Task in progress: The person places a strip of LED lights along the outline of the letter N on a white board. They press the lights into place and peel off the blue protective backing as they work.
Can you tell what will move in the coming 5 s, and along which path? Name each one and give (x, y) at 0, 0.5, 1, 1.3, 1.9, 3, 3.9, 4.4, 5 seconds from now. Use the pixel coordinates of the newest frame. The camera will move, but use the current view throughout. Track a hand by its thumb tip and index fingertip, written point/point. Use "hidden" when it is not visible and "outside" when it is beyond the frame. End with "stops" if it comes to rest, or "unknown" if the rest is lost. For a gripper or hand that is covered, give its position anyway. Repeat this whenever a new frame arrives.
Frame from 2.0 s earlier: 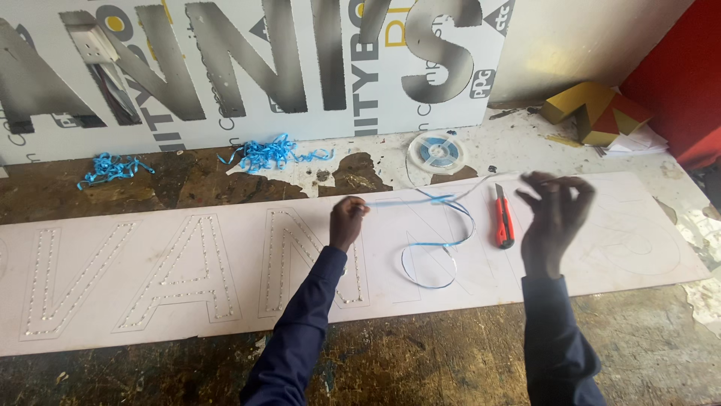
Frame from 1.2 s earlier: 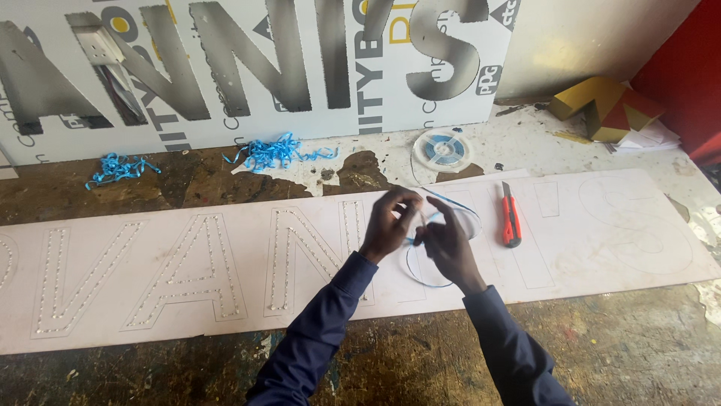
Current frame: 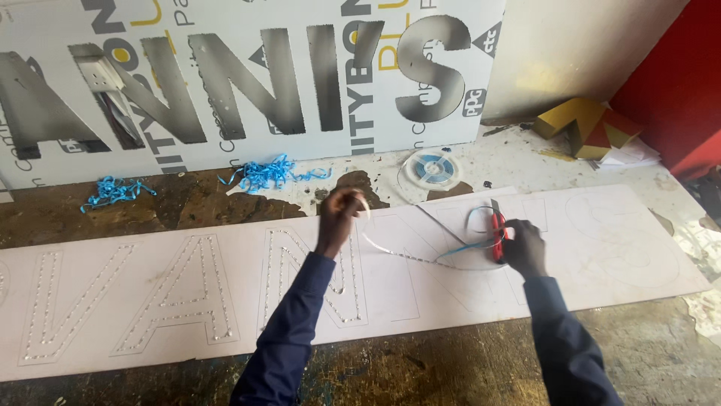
white LED strip: (411, 257) (404, 238) (416, 230) (417, 249) (419, 250) (425, 238) (436, 255) (415, 263) (409, 248)
blue backing tape: (473, 246) (487, 240) (487, 240) (487, 240) (487, 240) (487, 240) (529, 249) (558, 279) (558, 279)
left hand: (362, 195)/(361, 191) (395, 212)/(396, 209) (358, 200)/(358, 198) (366, 212)/(365, 212) (369, 219)/(364, 208) (412, 222)/(412, 216) (379, 223)/(377, 222) stops
right hand: (506, 242)/(503, 225) (402, 239)/(395, 232) (448, 245)/(444, 241) (451, 270)/(446, 271) (457, 271)/(456, 274) (418, 248)/(419, 228) (501, 275)/(498, 265) (488, 301)/(477, 273) (411, 259)/(416, 238)

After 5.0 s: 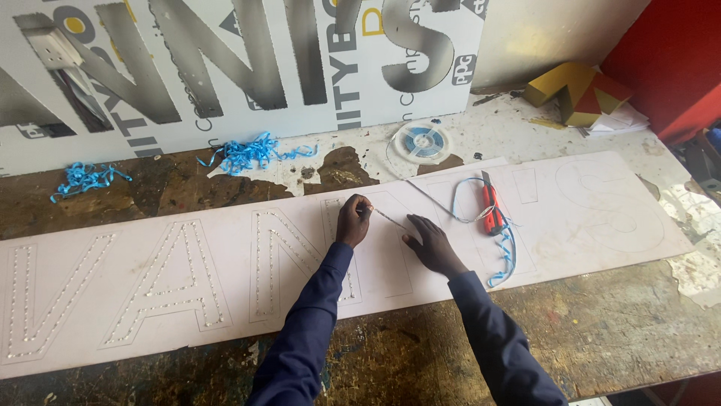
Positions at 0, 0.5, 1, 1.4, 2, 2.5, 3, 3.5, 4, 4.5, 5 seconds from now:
white LED strip: (400, 226) (428, 250) (430, 227) (453, 219) (452, 207) stops
red utility knife: (491, 206) (526, 202) (533, 207) stops
left hand: (370, 206)/(369, 206) (376, 205)/(374, 205) (423, 214)/(424, 212) (441, 197)/(438, 196) (443, 184)/(444, 186) (445, 185)/(446, 185) (445, 185)/(445, 185) (444, 185)/(446, 187) (441, 185)/(445, 186) (442, 185)/(444, 187) (444, 185)/(442, 178)
right hand: (402, 236)/(407, 215) (479, 202)/(486, 186) (419, 225)/(417, 207) (458, 235)/(454, 222) (463, 232)/(457, 220) (465, 233)/(459, 221) (465, 234)/(459, 220) stops

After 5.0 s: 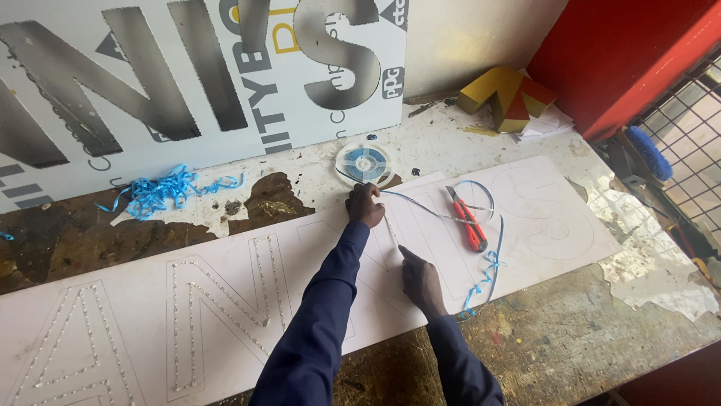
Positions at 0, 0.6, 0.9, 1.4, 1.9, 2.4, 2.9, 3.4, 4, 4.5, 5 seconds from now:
white LED strip: (391, 230) (392, 233) (392, 233) (393, 234) (394, 235) (393, 236) (396, 243) stops
left hand: (381, 204)/(378, 197) (380, 205)/(381, 207) (378, 209)/(383, 208) (381, 217)/(385, 208) (382, 221)/(388, 210) (381, 225)/(388, 212) (382, 223)/(388, 209) (382, 223)/(386, 210) stops
right hand: (406, 265)/(399, 245) (408, 264)/(402, 247) (406, 264)/(400, 247) (407, 263)/(401, 247) (407, 263)/(401, 247) (407, 263)/(401, 247) (414, 275)/(405, 259) stops

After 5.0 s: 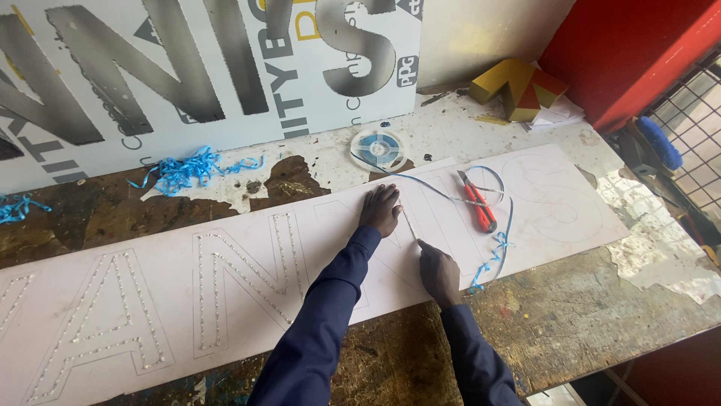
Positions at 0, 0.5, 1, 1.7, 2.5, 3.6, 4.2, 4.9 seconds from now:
left hand: (402, 204)/(398, 191) (402, 204)/(398, 191) (402, 204)/(398, 191) (407, 207)/(399, 189) (411, 237)/(413, 220) (414, 213)/(405, 196) (416, 219)/(402, 195) (417, 225)/(401, 195)

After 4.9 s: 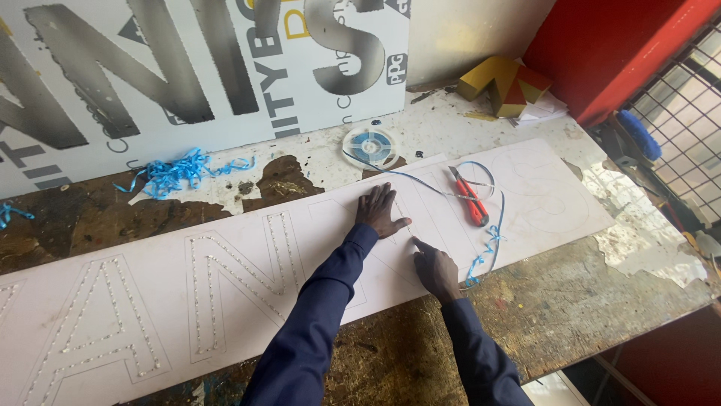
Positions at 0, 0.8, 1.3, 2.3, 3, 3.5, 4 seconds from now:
left hand: (410, 221)/(394, 192) (410, 219)/(395, 197) (413, 217)/(397, 197) (412, 255)/(410, 234) (417, 237)/(411, 231) (414, 235)/(410, 222) (403, 224)/(407, 214)
right hand: (418, 256)/(414, 239) (417, 255)/(414, 238) (418, 256)/(415, 238) (420, 256)/(420, 237) (429, 266)/(421, 248) (430, 267)/(424, 252) (435, 257)/(426, 249)

